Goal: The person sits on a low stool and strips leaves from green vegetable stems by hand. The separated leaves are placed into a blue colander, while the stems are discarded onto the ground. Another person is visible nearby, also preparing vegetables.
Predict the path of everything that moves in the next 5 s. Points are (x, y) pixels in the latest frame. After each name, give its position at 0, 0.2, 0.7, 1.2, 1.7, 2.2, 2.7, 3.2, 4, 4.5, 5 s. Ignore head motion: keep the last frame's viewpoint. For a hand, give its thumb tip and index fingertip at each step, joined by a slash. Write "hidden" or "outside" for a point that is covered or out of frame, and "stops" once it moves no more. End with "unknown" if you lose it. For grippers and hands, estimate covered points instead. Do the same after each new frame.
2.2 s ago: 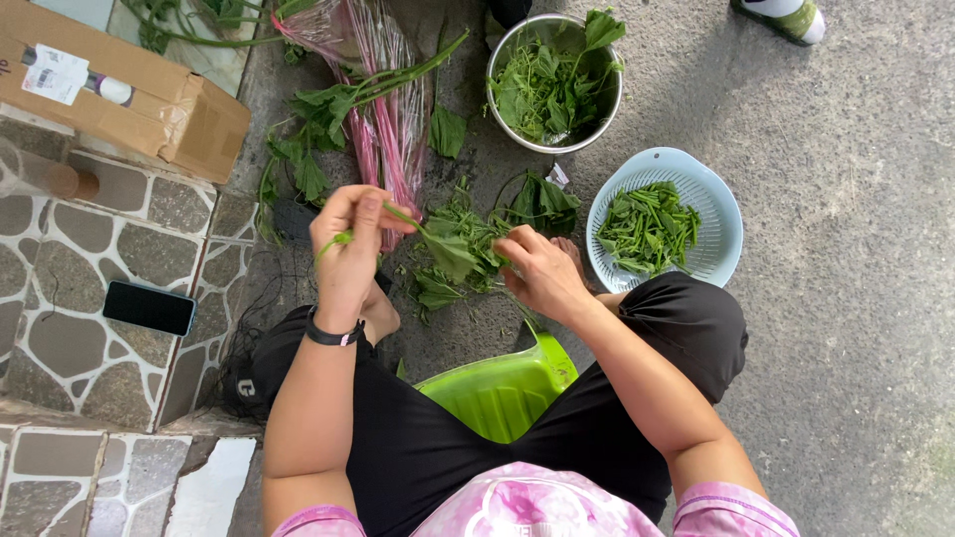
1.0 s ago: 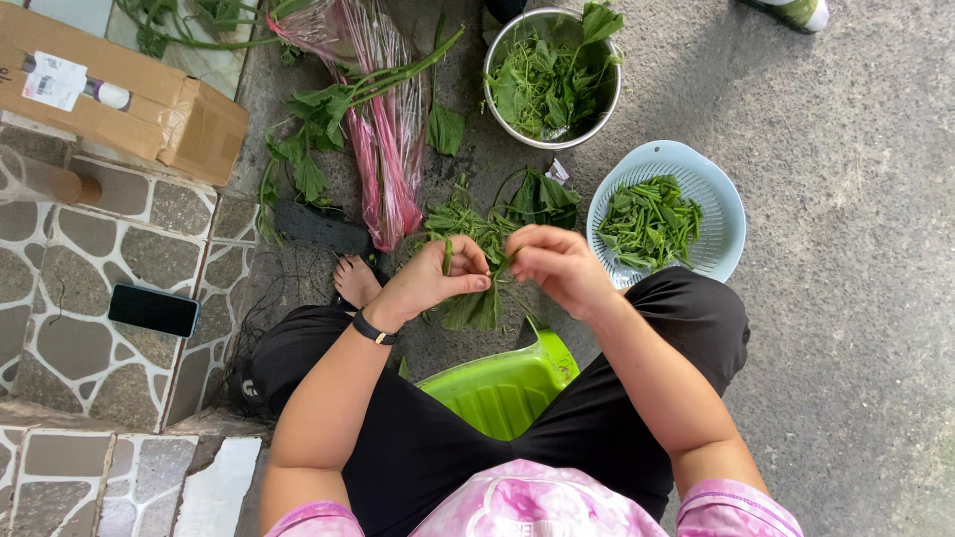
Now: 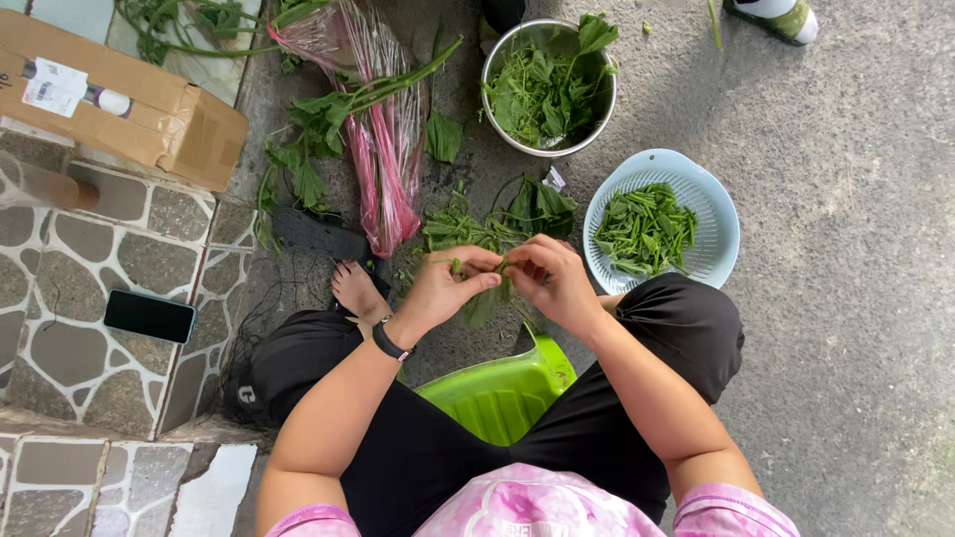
green stem with a broad leaf: (489, 283) (495, 279) (496, 277) (493, 284) (492, 271) (502, 273) (510, 252) (501, 270) (498, 279) (542, 261) (659, 208)
left hand: (503, 277)/(501, 261) (504, 275)/(503, 260) (500, 283)/(498, 259) (498, 272)/(498, 260) (487, 257)/(484, 246) (499, 270)/(495, 261) (493, 269)/(485, 264) (487, 258)/(477, 256) (508, 275)/(500, 261) (491, 269)/(482, 241) (464, 271)/(473, 251)
right hand: (507, 267)/(506, 260) (514, 263)/(513, 262) (508, 266)/(504, 264) (501, 274)/(501, 269) (559, 234)/(577, 219) (504, 270)/(503, 267) (548, 224)/(548, 222) (495, 267)/(494, 260) (500, 276)/(511, 284) (552, 249)/(555, 250) (652, 195)/(649, 180)

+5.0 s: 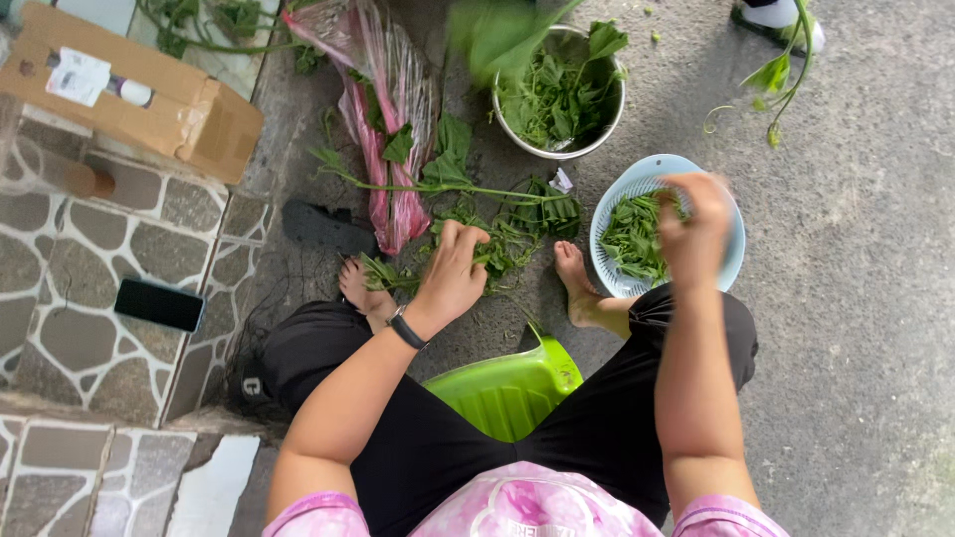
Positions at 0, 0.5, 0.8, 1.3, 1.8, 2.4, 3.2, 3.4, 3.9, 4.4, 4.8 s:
thin green shoot with a leafy tip: (418, 268) (447, 270) (480, 266) (498, 268) (515, 266) (498, 265) (488, 281) (490, 285) (488, 270) stops
left hand: (475, 264)/(484, 246) (497, 261)/(504, 250) (510, 273)/(518, 249) (501, 267)/(497, 244) (505, 275)/(511, 256) (516, 275)/(505, 250) (498, 248)/(490, 234) (509, 265)/(502, 242) (494, 252)/(492, 233) (512, 273)/(513, 264) (512, 271)/(514, 255)
right hand: (663, 193)/(661, 179) (515, 258)/(517, 248) (522, 251)/(516, 242) (514, 265)/(507, 256) (560, 231)/(543, 232) (539, 237)/(532, 232) (505, 262)/(500, 259) (509, 277)/(503, 280) (509, 271)/(509, 262) (517, 275)/(519, 262) (517, 273)/(516, 262)

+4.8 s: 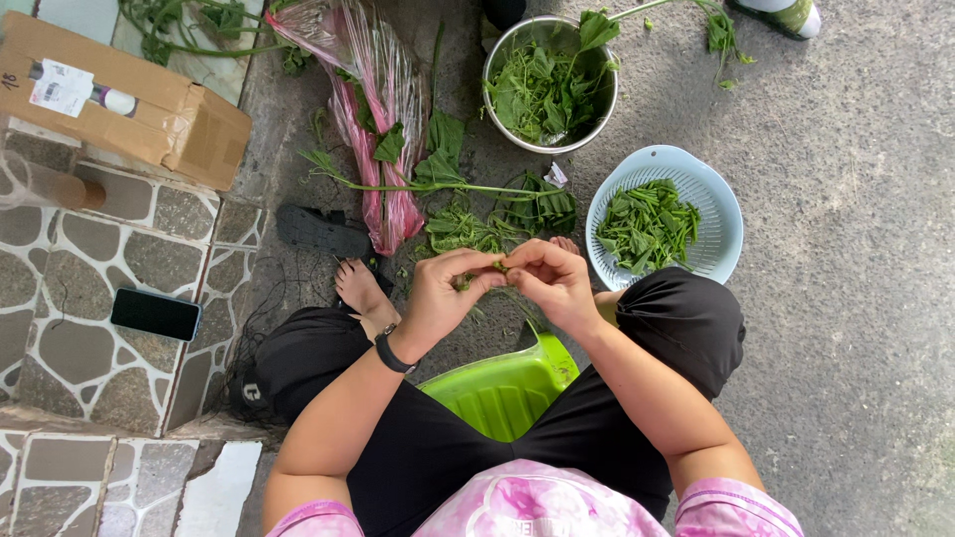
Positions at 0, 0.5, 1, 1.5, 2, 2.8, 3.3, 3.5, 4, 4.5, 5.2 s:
thin green shoot with a leafy tip: (483, 272) (464, 267) (499, 271) (485, 279) (491, 264) (477, 267) (497, 273) (492, 284) (445, 261) (491, 266) (488, 279)
left hand: (503, 273)/(504, 257) (472, 247)/(475, 236) (485, 270)/(508, 258) (496, 260)/(504, 253) (474, 256)/(496, 242) (482, 254)/(492, 231) (486, 267)/(516, 255) (489, 270)/(516, 257) (459, 237)/(461, 224) (497, 263)/(504, 254) (484, 288)/(499, 213)
right hand: (509, 273)/(508, 263) (504, 274)/(506, 279) (507, 273)/(509, 269) (498, 273)/(499, 269) (503, 263)/(502, 253) (515, 252)/(518, 260) (511, 267)/(524, 222) (510, 270)/(523, 218) (498, 270)/(494, 263) (509, 256)/(509, 247) (491, 287)/(487, 286)

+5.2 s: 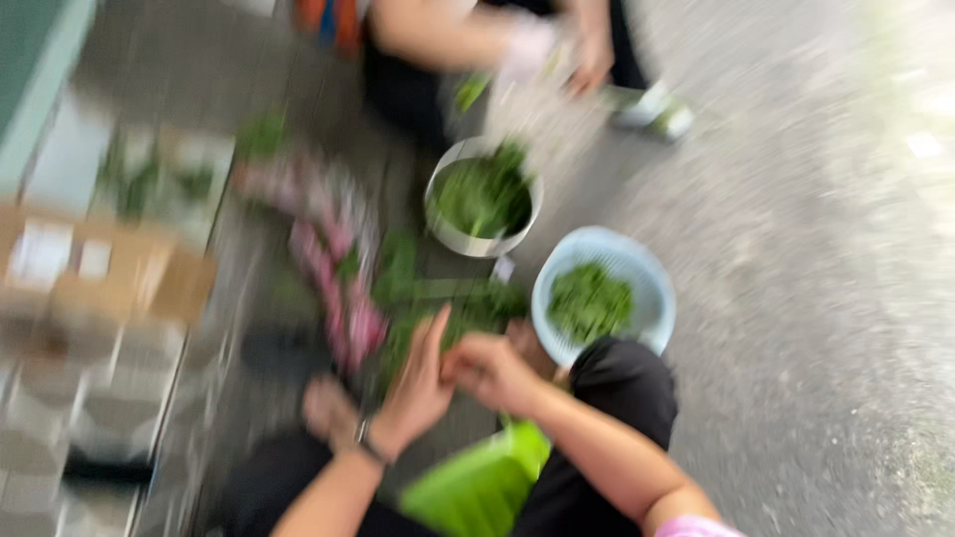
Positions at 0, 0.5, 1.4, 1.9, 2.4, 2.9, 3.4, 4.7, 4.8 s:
thin green shoot with a leafy tip: (445, 367) (447, 349) (450, 344) (440, 346) (311, 296) (436, 323) (423, 321) (445, 332) (443, 334)
left hand: (445, 376)/(445, 306) (441, 353)/(446, 338) (454, 348)/(455, 328) (421, 330)/(434, 333) (285, 287)/(302, 281) (443, 321)/(444, 312) (406, 312)/(411, 312) (441, 343)/(449, 328) (441, 341)/(445, 326)
right hand: (448, 373)/(443, 373) (459, 345)/(450, 343) (459, 349)/(460, 349) (452, 358)/(453, 360) (456, 373)/(454, 378) (448, 330)/(441, 304) (448, 330)/(444, 326) (454, 340)/(448, 334) (449, 341)/(445, 335)

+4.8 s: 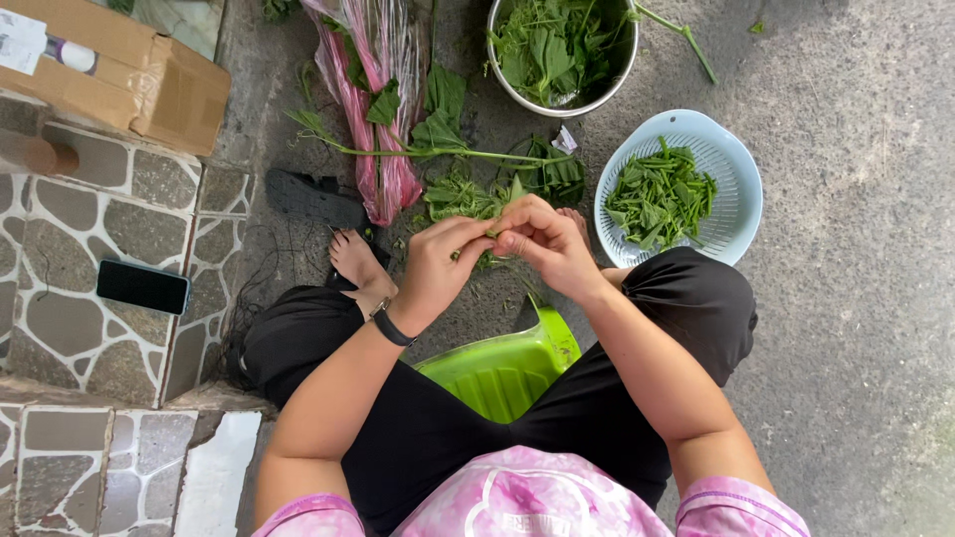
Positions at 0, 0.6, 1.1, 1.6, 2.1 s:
thin green shoot with a leafy tip: (491, 228) (466, 218) (408, 182) (475, 247) (470, 264)
left hand: (488, 236)/(495, 220) (438, 194)/(462, 197) (404, 171)/(406, 155) (471, 203)/(460, 199) (486, 245)/(487, 234)
right hand: (498, 240)/(494, 231) (510, 213)/(502, 217) (506, 214)/(514, 231) (472, 254)/(474, 231) (520, 204)/(521, 204)

